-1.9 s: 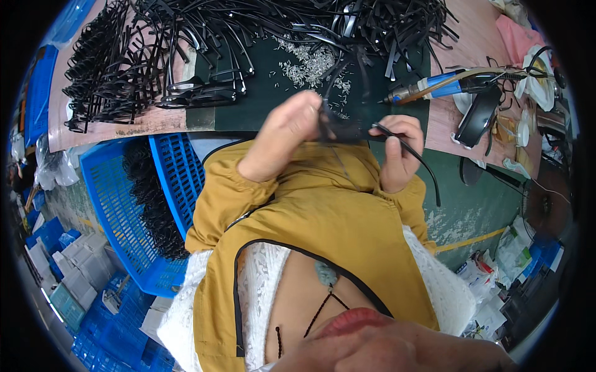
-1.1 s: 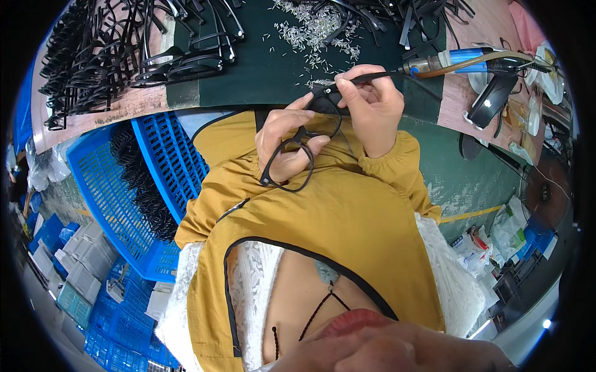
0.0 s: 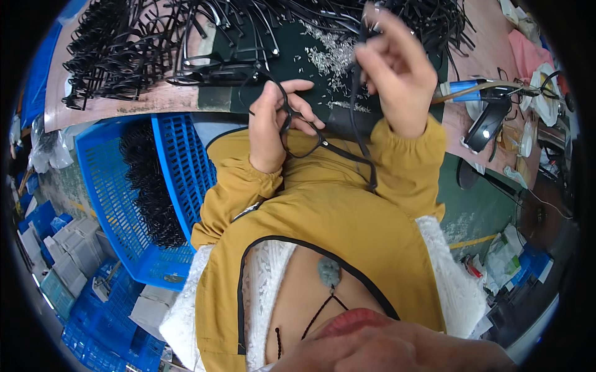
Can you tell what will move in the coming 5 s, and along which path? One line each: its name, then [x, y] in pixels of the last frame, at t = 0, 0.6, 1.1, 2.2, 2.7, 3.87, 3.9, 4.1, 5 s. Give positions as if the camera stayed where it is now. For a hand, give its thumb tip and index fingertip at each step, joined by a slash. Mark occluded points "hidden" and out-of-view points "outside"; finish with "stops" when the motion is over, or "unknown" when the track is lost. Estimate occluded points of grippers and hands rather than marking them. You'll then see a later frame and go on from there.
blue electric screwdriver: [464, 91] [464, 91] [464, 91] [439, 82] [443, 118] [443, 88] [441, 90] [436, 94] [423, 87]
black eyeglass frame: [284, 113] [332, 158] [330, 160] [330, 154] [343, 168] [355, 149] [353, 148] [325, 151] [332, 165]
black temple arm: [354, 158] [342, 165] [339, 163] [336, 156] [334, 172] [402, 180] [398, 182] [359, 214] [365, 233]
black temple arm: [355, 93] [393, 104] [367, 92] [298, 75] [306, 90] [380, 147] [384, 151] [396, 149] [384, 158]
left hand: [264, 80]/[308, 87] [342, 137]/[364, 145] [342, 135]/[359, 145] [337, 125]/[352, 127] [354, 140]/[357, 143] [351, 135]/[369, 113] [351, 136]/[369, 117] [343, 140]/[354, 126] [332, 158]/[355, 143]
right hand: [368, 41]/[361, 22] [361, 111]/[361, 103] [353, 103]/[354, 98] [468, 65]/[448, 51] [468, 130]/[440, 97] [472, 69]/[444, 55] [469, 70]/[440, 57] [463, 77]/[431, 66] [440, 65]/[416, 60]

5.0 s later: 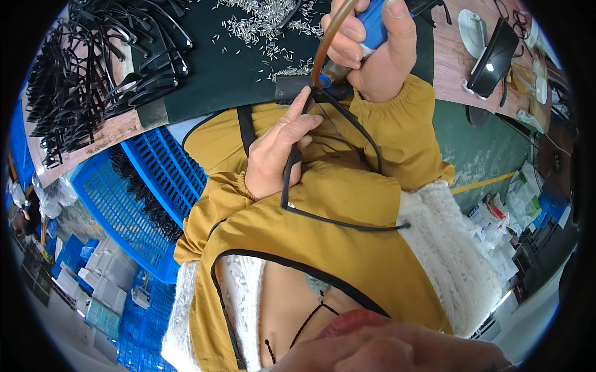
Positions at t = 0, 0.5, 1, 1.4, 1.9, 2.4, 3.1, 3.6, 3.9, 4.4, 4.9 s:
blue electric screwdriver: [372, 26] [454, 40] [459, 30] [465, 35] stops
black eyeglass frame: [294, 149] [190, 165] hidden hidden hidden hidden hidden hidden hidden hidden hidden
black temple arm: [346, 224] [234, 122] hidden hidden hidden hidden hidden hidden hidden hidden hidden
black temple arm: [359, 126] [305, 93] hidden hidden hidden hidden hidden hidden hidden hidden hidden
black eyeglass frame: hidden hidden hidden hidden hidden [133, 4] [277, 138] [257, 123] [229, 113] [233, 111] [235, 113]
black temple arm: hidden hidden hidden hidden outside [498, 105] [373, 63] [365, 89] [310, 141] [313, 147] [311, 155]
left hand: [296, 138]/[315, 117] [193, 151]/[182, 142] [143, 95]/[115, 79] [133, 59]/[133, 70] unknown
right hand: outside [483, 28]/[445, 10] [479, 26]/[446, 2] outside outside [498, 83]/[499, 76] [337, 69]/[338, 63] [328, 93]/[318, 76] outside outside [363, 63]/[348, 62]

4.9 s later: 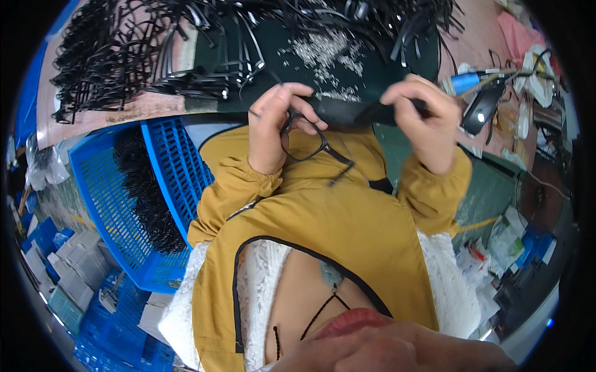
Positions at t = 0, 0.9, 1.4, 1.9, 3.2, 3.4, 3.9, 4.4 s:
blue electric screwdriver: [464, 83] [464, 83] [461, 75] [438, 65] [434, 68] [427, 76] [416, 78] [421, 70]
black eyeglass frame: [284, 116] [323, 153] [337, 133] [333, 162] [323, 128] [339, 142] [329, 162] [321, 159]
black temple arm: [343, 163] [338, 176] [324, 199] [268, 190] [384, 156] [388, 176] [363, 223] [359, 216]
black temple arm: [396, 104] [356, 85] [329, 58] [287, 66] [366, 135] [378, 147] [382, 147] [385, 147]
left hand: [287, 89]/[312, 94] [334, 130]/[354, 134] [345, 97]/[337, 75] [342, 127]/[351, 127] [342, 120]/[346, 96] [346, 126]/[353, 112] [330, 150]/[352, 133] [321, 147]/[333, 132]
right hand: [398, 95]/[389, 92] [341, 107]/[342, 92] [489, 84]/[484, 69] [471, 52]/[449, 37] [467, 53]/[440, 36] [460, 57]/[426, 40] [454, 62]/[416, 49] [451, 62]/[419, 50]

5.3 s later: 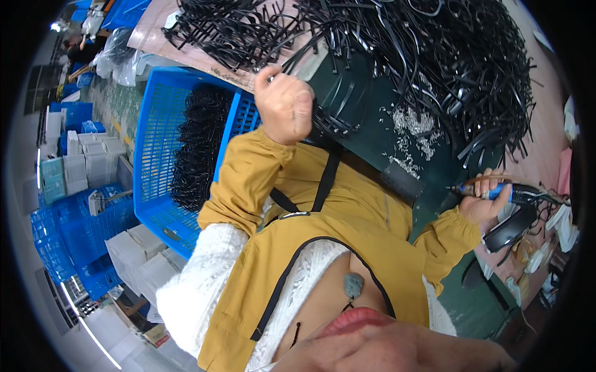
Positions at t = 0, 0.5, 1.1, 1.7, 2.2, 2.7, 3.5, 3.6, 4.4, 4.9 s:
blue electric screwdriver: [498, 192] [499, 191] [500, 187] [507, 184] [509, 189] [515, 184] [510, 181] [507, 180] [503, 192] [500, 197]
stack of assembled black glasses: [321, 112] [307, 70] [285, 8] hidden hidden hidden hidden hidden hidden hidden
bunch of black temple arms: hidden hidden hidden [397, 60] [399, 50] [400, 31] [372, 54] [372, 54] hidden hidden
left hand: [312, 90]/[313, 92] [330, 74]/[314, 72] outside [371, 55]/[411, 37] [378, 38]/[410, 33] [380, 15]/[402, 6] [353, 76]/[313, 17] [363, 127]/[338, 58] [470, 29]/[466, 2] outside
right hand: [510, 187]/[506, 175] [511, 184]/[503, 175] [509, 183]/[502, 165] [505, 179]/[497, 164] [505, 177]/[497, 162] [504, 175]/[495, 161] [503, 178]/[495, 163] [503, 177]/[494, 162] [517, 194]/[507, 169] [495, 142]/[491, 150]

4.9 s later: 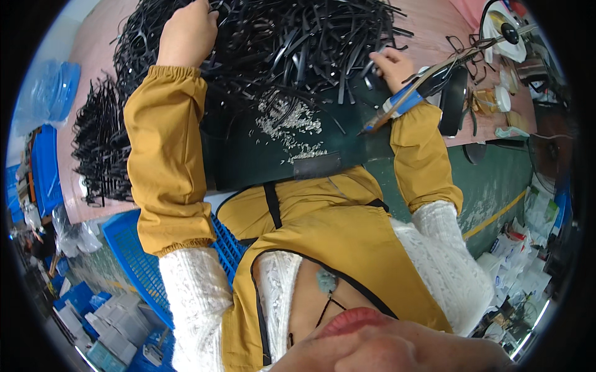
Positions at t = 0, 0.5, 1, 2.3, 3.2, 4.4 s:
blue electric screwdriver: [406, 100] [406, 100] [406, 100] [406, 100] [406, 100] [382, 100]
black eyeglass frame: hidden [185, 138] [276, 185] [253, 188] [301, 206] [317, 208]
black temple arm: hidden hidden [357, 135] [319, 207] [310, 199] [308, 216]
black temple arm: hidden hidden hidden [322, 117] [307, 128] [274, 153]
left hand: outside [160, 145]/[173, 127] [283, 177]/[267, 164] [240, 163]/[273, 155] [306, 181]/[327, 179] [323, 183]/[328, 182]
right hand: [371, 53]/[375, 62] [425, 89]/[419, 87] [332, 148]/[331, 146] [306, 126]/[308, 118] [314, 162]/[313, 153] [414, 84]/[384, 76]

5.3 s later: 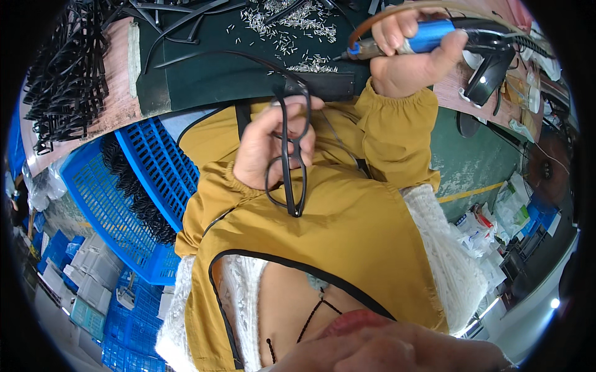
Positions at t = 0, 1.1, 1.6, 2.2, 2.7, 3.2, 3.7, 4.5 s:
blue electric screwdriver: [428, 36] [402, 37] [393, 36] [388, 27] [463, 26] stops
black eyeglass frame: [292, 149] [303, 146] [301, 147] [297, 142] [151, 70] stops
black temple arm: [285, 158] [351, 219] [347, 221] [339, 219] [112, 50] stops
black temple arm: [228, 53] [360, 121] [361, 119] [359, 125] [201, 22] stops
black eyeglass frame: hidden hidden hidden hidden hidden hidden [249, 92] [241, 117]
black temple arm: hidden hidden hidden hidden hidden [482, 88] [361, 64] [348, 77]
left hand: [287, 103]/[316, 103] [299, 136]/[322, 109] [307, 137]/[322, 116] [301, 128]/[314, 116] [96, 73]/[135, 92] unknown
right hand: [476, 31]/[441, 2] [460, 24]/outside [452, 26]/outside [438, 16]/outside [436, 33]/[437, 29] [473, 72]/[484, 71] [336, 70]/[343, 64] [316, 80]/[304, 62]

